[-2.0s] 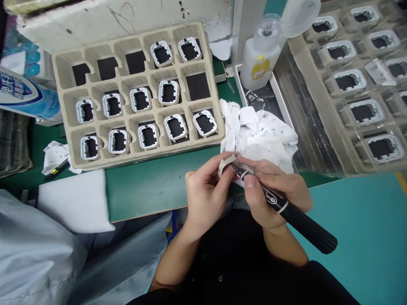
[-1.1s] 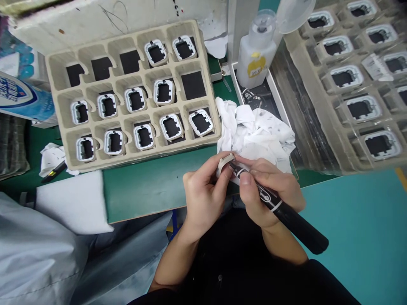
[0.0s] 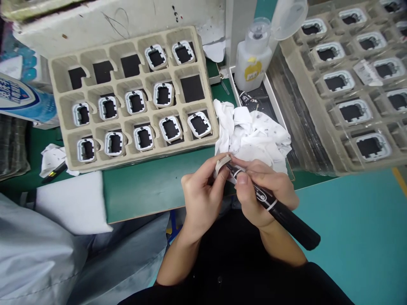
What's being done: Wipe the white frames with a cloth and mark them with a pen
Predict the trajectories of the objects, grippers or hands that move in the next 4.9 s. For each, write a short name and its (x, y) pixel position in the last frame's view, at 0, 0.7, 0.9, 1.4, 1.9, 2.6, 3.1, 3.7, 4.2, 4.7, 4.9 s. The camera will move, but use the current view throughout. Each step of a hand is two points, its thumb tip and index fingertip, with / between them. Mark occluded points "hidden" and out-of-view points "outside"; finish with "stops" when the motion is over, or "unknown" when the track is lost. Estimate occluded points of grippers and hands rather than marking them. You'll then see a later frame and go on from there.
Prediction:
white square frame: (223, 165) (224, 166) (223, 165) (222, 167) (220, 170) (219, 171) (218, 172) (218, 172) (222, 168) (213, 166) (169, 111)
black marker pen: (274, 206) (276, 206) (275, 204) (285, 214) (286, 218) (283, 213) (285, 216) (287, 218) (292, 216) (295, 215) (297, 214)
white wiping cloth: (251, 138) (252, 140) (252, 140) (253, 141) (254, 142) (253, 143) (254, 143) (257, 144) (257, 147) stops
left hand: (228, 165)/(230, 156) (228, 166)/(232, 155) (229, 165)/(232, 155) (236, 169)/(235, 160) (235, 172)/(234, 163) (235, 170)/(236, 169) (232, 171)/(232, 176) (232, 169)/(234, 176) (240, 168)/(235, 173) (226, 167)/(226, 158) (191, 111)/(176, 94)
right hand: (236, 175)/(241, 181) (237, 174)/(243, 182) (238, 175)/(245, 183) (248, 187)/(245, 198) (250, 192)/(253, 204) (245, 188)/(244, 197) (252, 195)/(246, 199) (253, 195)/(264, 197) unknown

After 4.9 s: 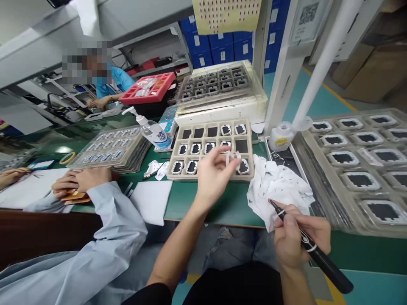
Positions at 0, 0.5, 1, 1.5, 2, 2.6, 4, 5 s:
white square frame: (229, 158) (235, 151) (241, 146) stops
white square frame: (226, 130) (226, 130) (225, 129) (226, 129) (228, 126) (248, 193) (256, 211) (253, 207)
black marker pen: (310, 246) (309, 246) (309, 247) (307, 245) (309, 249) (294, 216) (343, 233) (301, 221)
left hand: (242, 160)/(235, 151) (239, 141)/(242, 142) (230, 133)/(224, 131) (230, 135)/(224, 130) (231, 129)/(228, 125) (266, 197)/(258, 188) (267, 213)/(272, 214) (265, 209)/(269, 210)
right hand: (285, 215)/(294, 220) (283, 215)/(290, 220) (284, 214)/(290, 220) (285, 215)/(290, 221) (287, 216)/(293, 219) (280, 203)/(280, 190) (310, 203)/(327, 208) (287, 209)/(284, 197)

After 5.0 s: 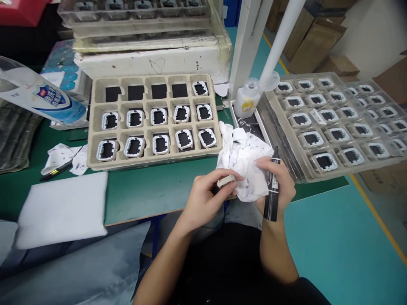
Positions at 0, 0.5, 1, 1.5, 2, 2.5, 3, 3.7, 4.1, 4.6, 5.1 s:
white square frame: (226, 181) (225, 179) (217, 175) (220, 175) (224, 173) (224, 174) (224, 175) (223, 174) (224, 175) (222, 177) (221, 176)
black marker pen: (273, 186) (279, 187) (271, 192) (263, 197) (258, 192) (269, 191) (259, 191) (249, 190) (259, 191) (262, 190) (274, 182)
left hand: (238, 181)/(241, 181) (238, 182)/(240, 180) (232, 175)/(233, 169) (233, 173)/(235, 171) (230, 176)/(238, 170) (234, 173)/(236, 175) (233, 176)/(238, 173) (227, 176)/(235, 171) (233, 173)/(235, 174) (239, 178)/(233, 179) (236, 173)/(235, 175)
right hand: (259, 177)/(256, 165) (258, 187)/(263, 166) unknown

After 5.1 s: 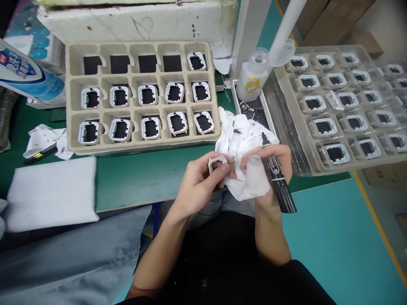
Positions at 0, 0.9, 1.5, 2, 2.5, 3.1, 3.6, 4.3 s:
black marker pen: (278, 175) (266, 180) (259, 184) (257, 183) (268, 183) (265, 182) (265, 181) (259, 180)
left hand: (234, 163)/(234, 165) (233, 162)/(233, 165) (235, 167)/(236, 168) (233, 168)/(236, 171) (239, 170)/(236, 178) (240, 171)/(236, 172) (239, 167)/(233, 167) (233, 167)/(234, 171)

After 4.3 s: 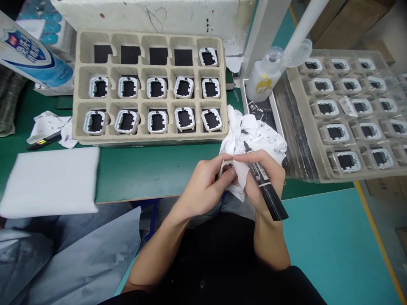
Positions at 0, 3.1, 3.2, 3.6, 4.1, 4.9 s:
black marker pen: (265, 183) hidden (278, 199) (269, 193) (270, 198) (265, 198)
white wiping cloth: (251, 146) hidden (250, 140) (253, 137) (256, 139) (257, 138)
left hand: (238, 167)/(239, 172) (235, 157)/(235, 157) (235, 158)/(235, 157) (230, 159)/(235, 156) (230, 162)/(235, 161) (230, 163)/(233, 163)

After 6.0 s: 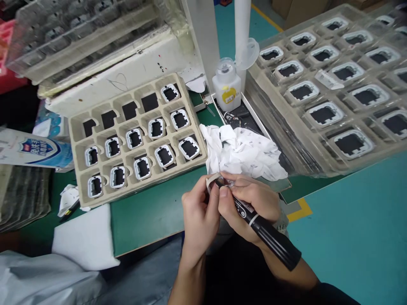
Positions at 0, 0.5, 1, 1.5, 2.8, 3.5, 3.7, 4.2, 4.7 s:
white square frame: (214, 180) (205, 182) (204, 182) (205, 182) (328, 149) (319, 116) (317, 130) (403, 231) (304, 201)
black marker pen: (258, 224) (284, 213) (267, 203) (285, 176) hidden hidden outside hidden hidden
white wiping cloth: (242, 154) (234, 164) (234, 168) (237, 168) (306, 153) (305, 156) (347, 146) (313, 151) (268, 144)
left hand: (219, 183)/(226, 187) (213, 176)/(218, 176) (210, 179)/(217, 172) (212, 181)/(218, 174) (351, 147)/(355, 135) (328, 116)/(338, 96) (307, 135)/(369, 78) unknown
right hand: (223, 190)/(226, 200) (254, 181)/(254, 176) (263, 178)/(252, 167) (282, 158)/(273, 153) unknown

